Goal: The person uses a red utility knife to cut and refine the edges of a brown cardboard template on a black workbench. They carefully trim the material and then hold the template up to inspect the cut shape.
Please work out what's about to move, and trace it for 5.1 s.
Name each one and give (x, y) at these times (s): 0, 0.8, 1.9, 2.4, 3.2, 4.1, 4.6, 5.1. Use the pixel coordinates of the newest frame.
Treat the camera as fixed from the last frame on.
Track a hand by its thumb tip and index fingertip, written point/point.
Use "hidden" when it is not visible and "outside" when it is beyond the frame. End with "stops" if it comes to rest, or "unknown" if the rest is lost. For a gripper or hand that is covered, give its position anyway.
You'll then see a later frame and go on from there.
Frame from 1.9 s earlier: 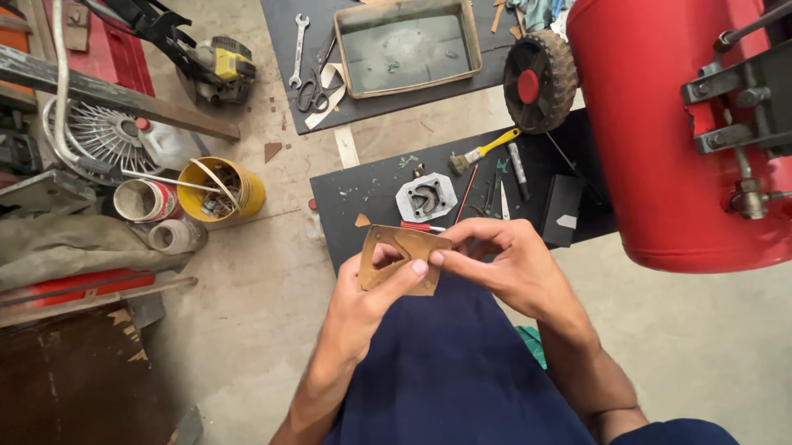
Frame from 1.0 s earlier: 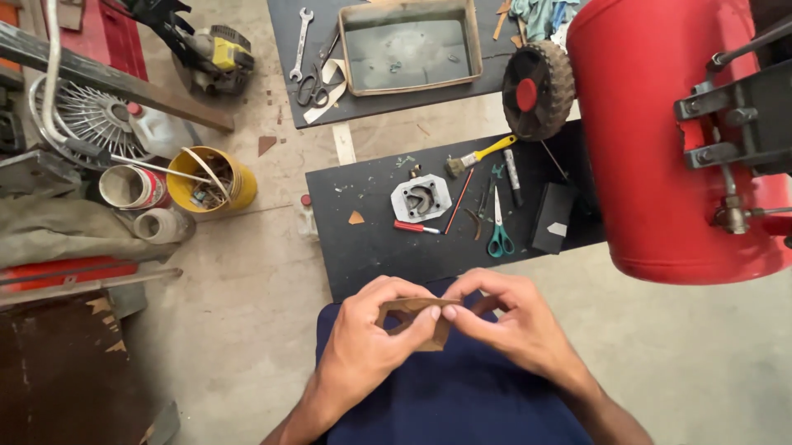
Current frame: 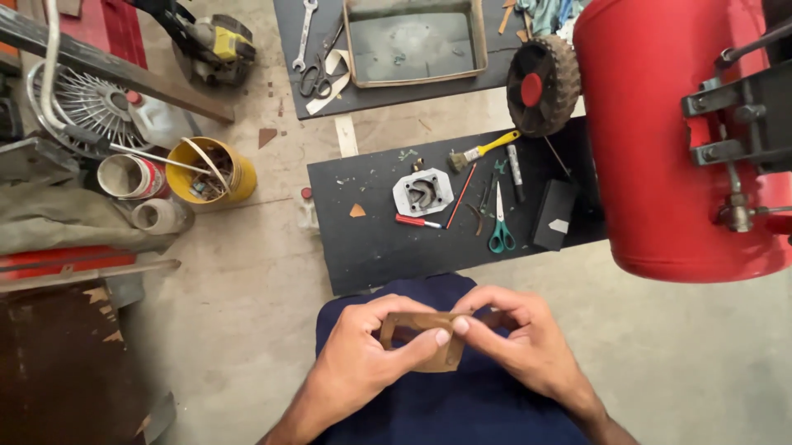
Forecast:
brown cardboard gasket template: (422, 339) (442, 303) (419, 272) (418, 263) (418, 258) (422, 259) (430, 257) (418, 246)
left hand: (445, 337)/(441, 324) (434, 298)/(444, 289) (404, 269)/(411, 273) (401, 258)/(410, 250) (396, 253)/(397, 242) (414, 293)/(415, 294) (415, 291)/(414, 283) (409, 279)/(412, 270)
right hand: (457, 323)/(455, 325) (472, 284)/(454, 261) (420, 276)/(423, 272) (427, 263)/(425, 254) (436, 258)/(432, 250) (429, 292)/(453, 263) (429, 295)/(449, 241) (424, 282)/(460, 247)

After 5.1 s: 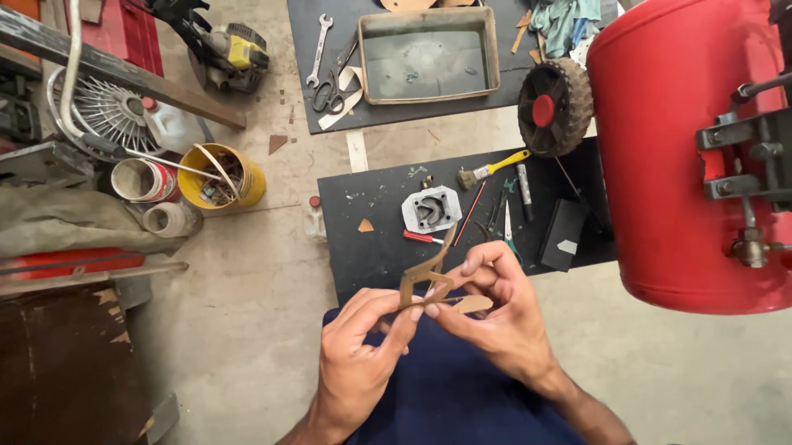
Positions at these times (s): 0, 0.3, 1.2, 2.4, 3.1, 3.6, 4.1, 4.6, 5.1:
brown cardboard gasket template: (426, 276) (418, 272) (417, 267) (364, 267) (385, 239) (442, 219) (434, 212) (434, 205) (433, 205)
curved brown cardboard scrap: (468, 303) (457, 286) (444, 279) (405, 283) (481, 222) (478, 214) stops
left hand: (416, 310)/(419, 300) (408, 310)/(408, 308) (410, 308)/(414, 308) (340, 301)/(348, 292) (373, 257)/(374, 255) (439, 232)/(437, 234) (425, 226)/(420, 229) (425, 221)/(412, 201) (424, 226)/(419, 196)
right hand: (431, 311)/(468, 277) (427, 305)/(455, 269) (426, 299)/(454, 268) (389, 300)/(414, 292) (470, 243)/(478, 235) (460, 234)/(461, 225) (454, 217)/(458, 211) (452, 209)/(455, 201) (450, 208)/(443, 190)

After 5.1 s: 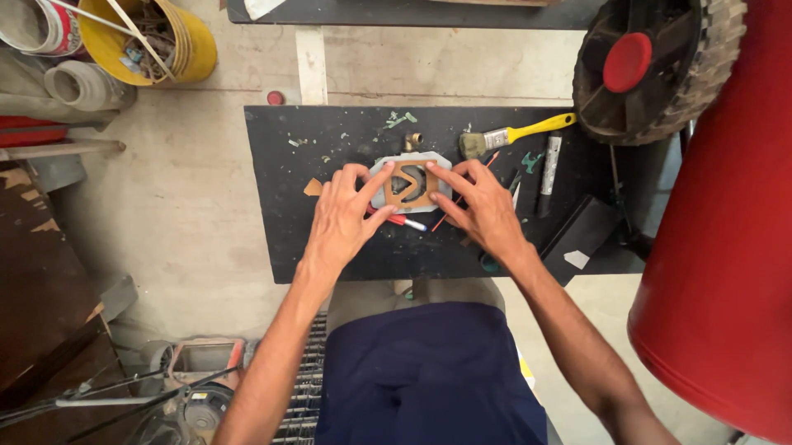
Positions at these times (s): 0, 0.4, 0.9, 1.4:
left hand: (394, 209)/(394, 167) (396, 210)/(394, 170) (393, 211)/(402, 181) (396, 208)/(397, 190)
right hand: (434, 195)/(429, 167) (430, 198)/(424, 181) stops

